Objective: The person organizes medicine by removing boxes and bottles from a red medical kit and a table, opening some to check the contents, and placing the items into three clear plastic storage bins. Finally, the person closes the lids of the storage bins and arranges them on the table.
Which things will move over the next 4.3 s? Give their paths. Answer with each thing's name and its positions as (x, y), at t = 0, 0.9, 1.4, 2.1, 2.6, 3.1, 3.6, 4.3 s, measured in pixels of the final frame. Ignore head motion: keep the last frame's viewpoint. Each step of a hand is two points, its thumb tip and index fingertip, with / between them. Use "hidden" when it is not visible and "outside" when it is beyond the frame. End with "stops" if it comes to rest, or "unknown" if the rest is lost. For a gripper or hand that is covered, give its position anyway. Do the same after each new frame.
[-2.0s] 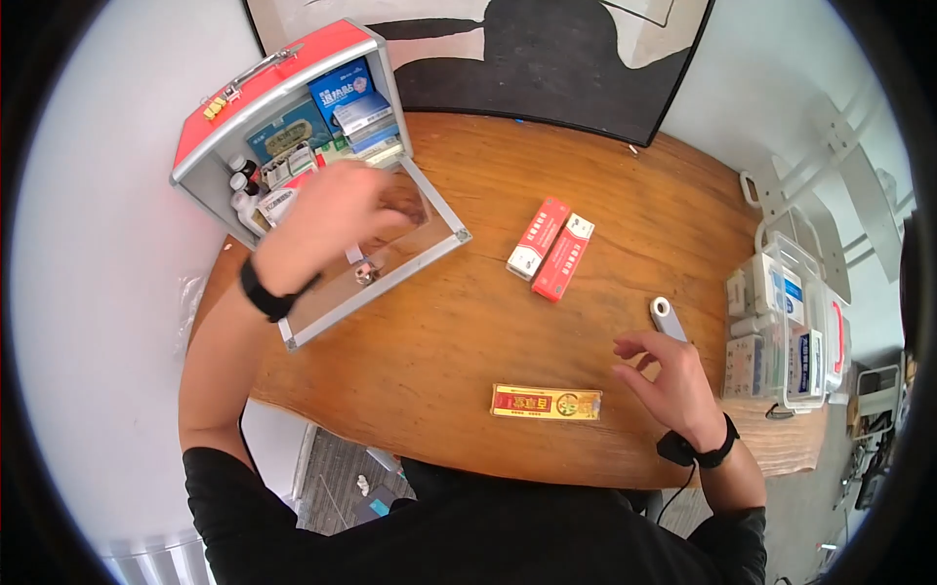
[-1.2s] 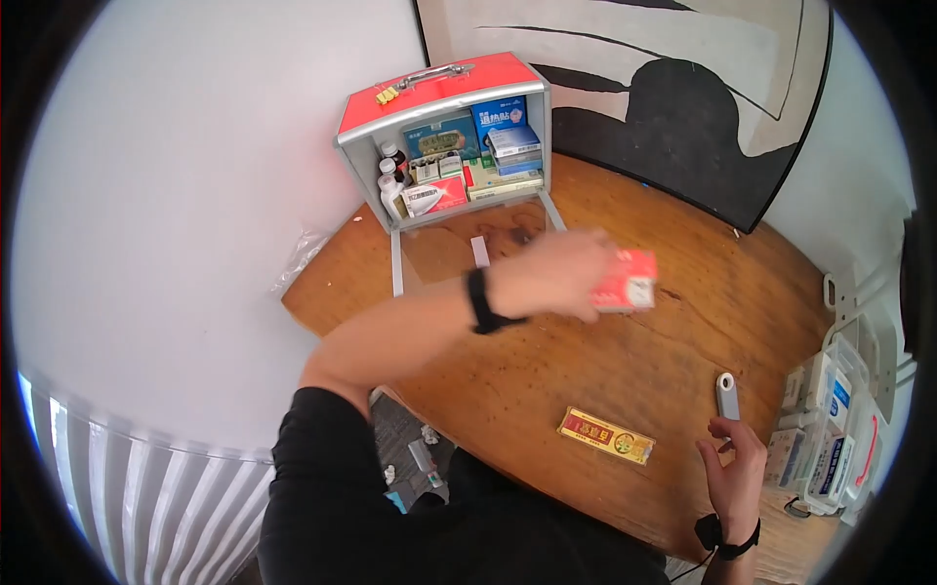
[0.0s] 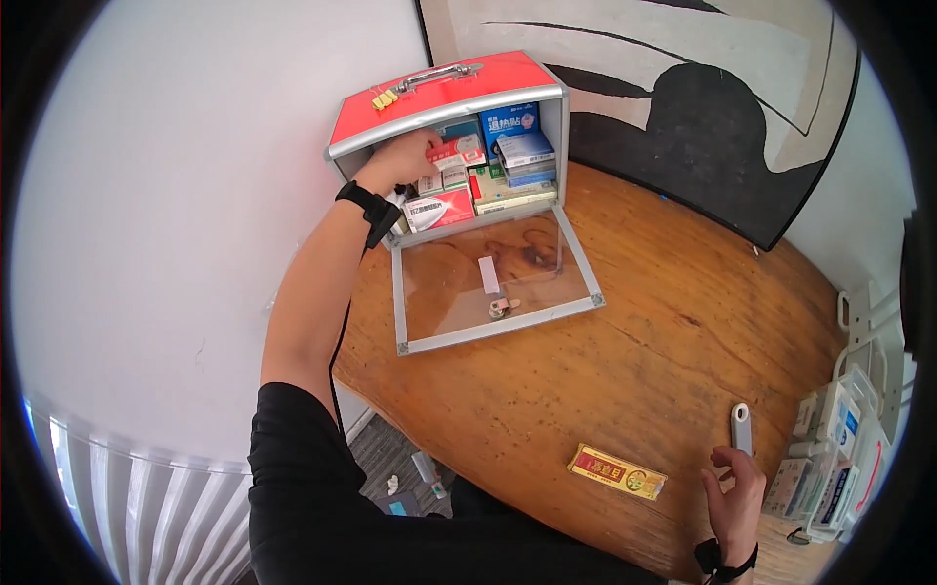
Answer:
yellow ointment box: (616, 472) (616, 472) (624, 461) (514, 236) (450, 157) (457, 119) (455, 118) (437, 125)
gray and white thermometer: (741, 431) (741, 431) (741, 431) (741, 431) (741, 431) (741, 431) (742, 435) (670, 459)
left hand: (432, 174)/(435, 146) (460, 151)/(476, 144) (482, 195)/(493, 189) (505, 274)/(502, 235) (435, 136)/(431, 126) (462, 110)/(454, 97) (440, 106)/(434, 96) (609, 450)/(651, 446)
right hand: (707, 478)/(718, 457) (666, 502)/(693, 468) (652, 497)/(670, 468) (669, 487)/(699, 450) (687, 491)/(710, 458) (693, 489)/(714, 456) (733, 463)/(755, 435) (662, 467)/(682, 431)

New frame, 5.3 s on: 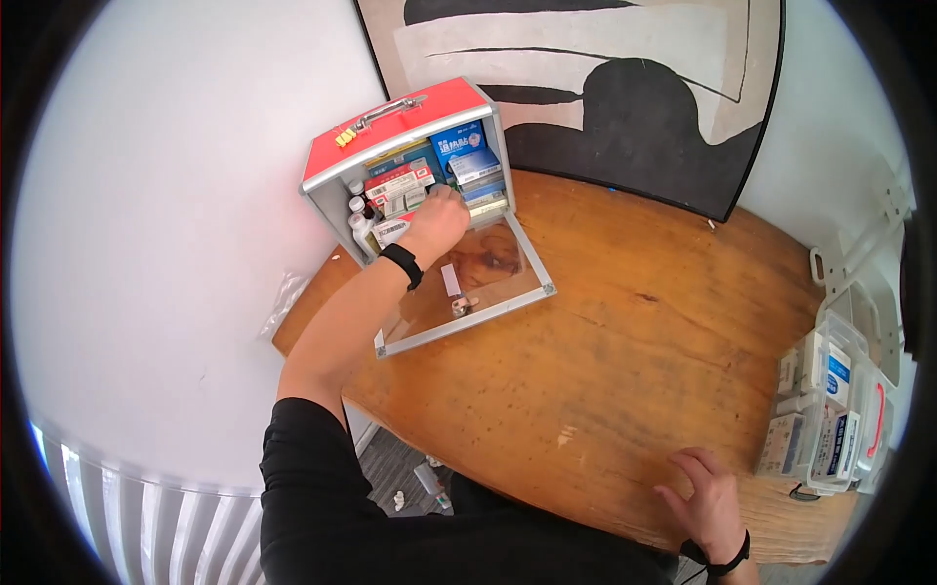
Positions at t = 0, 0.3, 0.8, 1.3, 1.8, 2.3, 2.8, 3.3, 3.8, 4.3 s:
clear storage bin with black handle: (815, 409) (815, 409) (815, 409) (815, 409) (815, 409) (815, 409) (815, 409) (815, 407) (676, 292) (653, 245)
white storage box with red handle: (873, 423) (873, 423) (873, 423) (873, 423) (873, 423) (873, 423) (873, 423) (873, 423) (873, 423) (846, 423)
left hand: (452, 217)/(451, 211) (480, 240)/(468, 227) (421, 278)/(411, 250) (347, 176)/(331, 165) (347, 174)/(329, 167) (391, 271)/(375, 230) (640, 519)/(664, 495) (787, 487)/(787, 472) (616, 344)/(628, 323) (618, 306)/(614, 271)
right hand: (660, 493)/(675, 462) (661, 487)/(677, 458) (545, 407)/(559, 394) (391, 167)/(409, 196) (401, 180)/(425, 184) (551, 500)/(574, 478) (821, 521)/(825, 509) (832, 475)/(818, 483) (859, 446)/(867, 436) (868, 420)/(874, 419)

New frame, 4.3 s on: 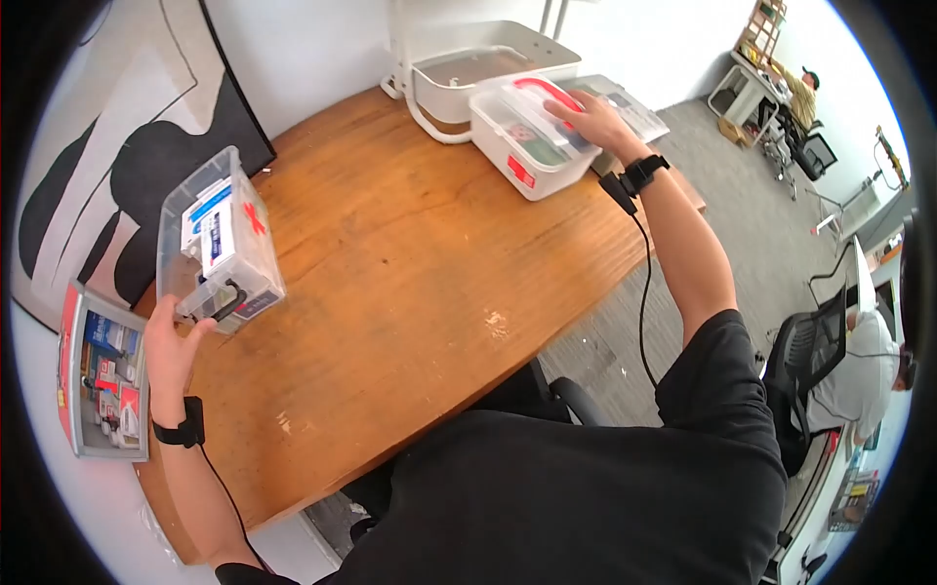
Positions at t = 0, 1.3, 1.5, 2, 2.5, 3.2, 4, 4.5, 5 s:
clear storage bin with black handle: (218, 246) (175, 261) (173, 263) (179, 257) (183, 253) (176, 261) (162, 264) stops
white storage box with red handle: (533, 135) (388, 120) (376, 116) stops
gray translucent storage bin: (627, 114) (627, 114) (627, 114) (627, 114) (603, 125) (523, 194) (286, 271) (271, 187) (273, 184)
left hand: (205, 321)/(181, 307) (165, 316)/(147, 329) (168, 314)/(150, 326) (165, 315)/(150, 323) (162, 317)/(149, 323) (167, 316)/(150, 319) (312, 343)/(288, 279) (289, 238)/(272, 185) (286, 230)/(272, 176)
right hand: (544, 106)/(567, 99) (375, 93)/(417, 87) (366, 87)/(407, 80) (542, 46)/(554, 40) (632, 104)/(653, 106) (566, 153)/(574, 157) (303, 144)/(304, 103) (356, 162)/(331, 112) (366, 152)/(341, 108)

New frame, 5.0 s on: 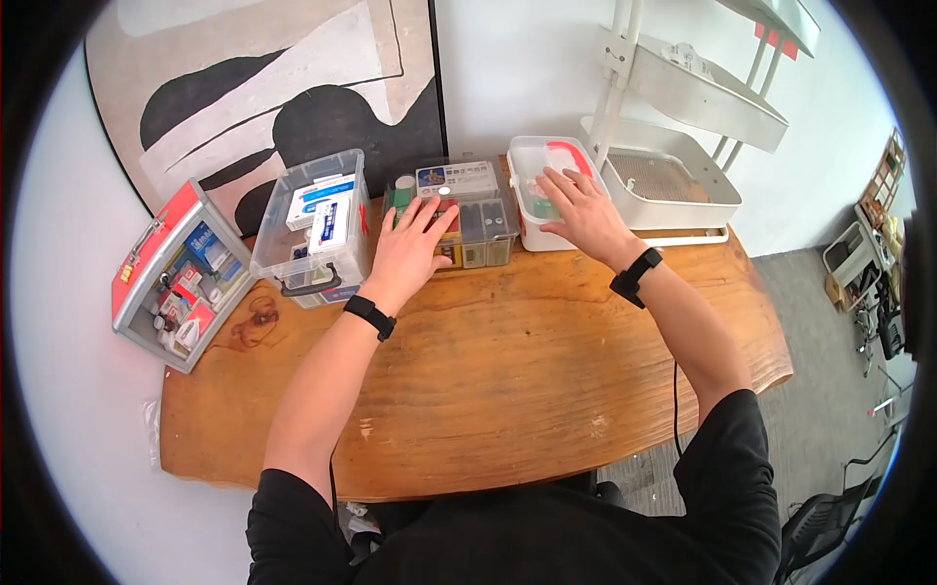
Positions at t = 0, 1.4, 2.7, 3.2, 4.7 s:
white storage box with red handle: (556, 190) (549, 220) (547, 191) stops
gray translucent storage bin: (452, 215) (427, 232) (428, 232) (441, 215) (432, 214)
left hand: (444, 260)/(453, 207) (413, 286)/(422, 232) (412, 283)/(420, 230) (433, 260)/(442, 209) (334, 265)/(320, 252)
right hand: (546, 227)/(541, 177) (532, 244)/(527, 180) (591, 205)/(551, 165) (586, 210)/(555, 160) (588, 440)/(591, 417)

